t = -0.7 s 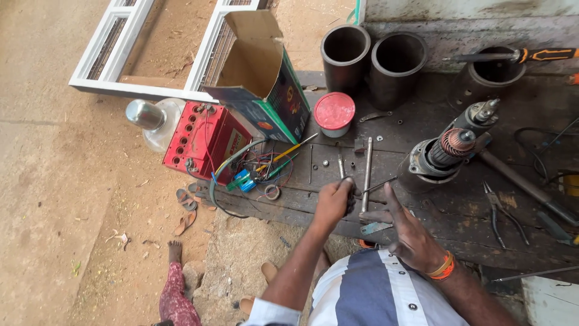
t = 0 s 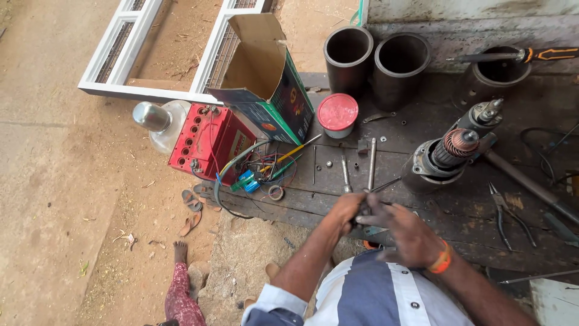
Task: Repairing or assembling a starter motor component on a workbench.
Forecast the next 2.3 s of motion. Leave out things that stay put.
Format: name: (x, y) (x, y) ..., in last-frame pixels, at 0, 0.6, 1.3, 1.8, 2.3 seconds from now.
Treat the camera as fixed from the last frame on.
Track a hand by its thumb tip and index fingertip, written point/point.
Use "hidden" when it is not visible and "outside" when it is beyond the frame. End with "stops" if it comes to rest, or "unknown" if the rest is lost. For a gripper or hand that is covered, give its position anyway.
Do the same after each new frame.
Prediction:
dark cloth rag: (364, 208) (375, 208) (413, 190) (432, 205) (430, 208)
left hand: (367, 196)/(371, 205) (371, 195)/(381, 191) (385, 213)/(387, 208) (323, 239)/(304, 209) (327, 251)/(308, 211)
right hand: (375, 264)/(367, 201) (386, 244)/(384, 182) (410, 196)/(415, 184) (440, 217)/(446, 212) (432, 228)/(441, 216)

